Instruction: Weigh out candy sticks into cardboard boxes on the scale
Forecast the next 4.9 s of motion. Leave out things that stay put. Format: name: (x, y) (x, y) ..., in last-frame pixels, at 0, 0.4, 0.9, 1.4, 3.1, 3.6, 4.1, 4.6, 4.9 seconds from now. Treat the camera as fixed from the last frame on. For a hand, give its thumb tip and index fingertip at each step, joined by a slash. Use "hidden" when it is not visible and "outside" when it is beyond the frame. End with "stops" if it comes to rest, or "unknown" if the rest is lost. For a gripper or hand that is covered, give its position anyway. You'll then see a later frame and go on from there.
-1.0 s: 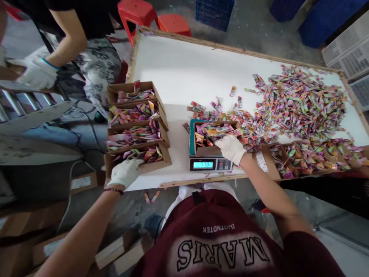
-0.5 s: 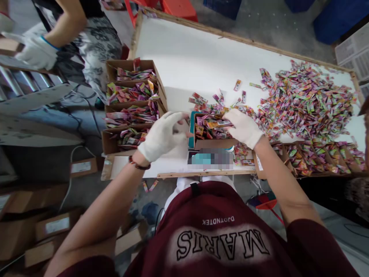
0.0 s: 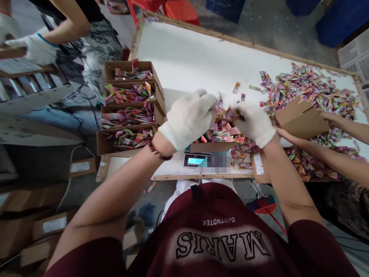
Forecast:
handful of wrapped candy sticks: hidden (231, 127) (265, 99) hidden hidden hidden hidden hidden hidden
pink wrapped candy sticks: hidden hidden (222, 131) (218, 125) (241, 116) hidden hidden hidden hidden
few wrapped candy sticks: hidden hidden hidden hidden hidden (203, 127) (222, 130) (243, 102) hidden
left hand: (214, 109)/(216, 110) (212, 120)/(211, 119) (188, 135)/(188, 130) (168, 147)/(167, 147) (153, 144)/(152, 146) (158, 167)/(156, 166) (162, 166)/(161, 164) (160, 167)/(159, 165) (165, 164)/(163, 163)
right hand: (235, 115)/(232, 113) (232, 133)/(231, 127) (269, 113)/(271, 101) (233, 126)/(229, 127) (260, 121)/(255, 117) (209, 125)/(205, 126) (220, 129)/(222, 127) (241, 112)/(243, 108) (225, 128)/(223, 127)

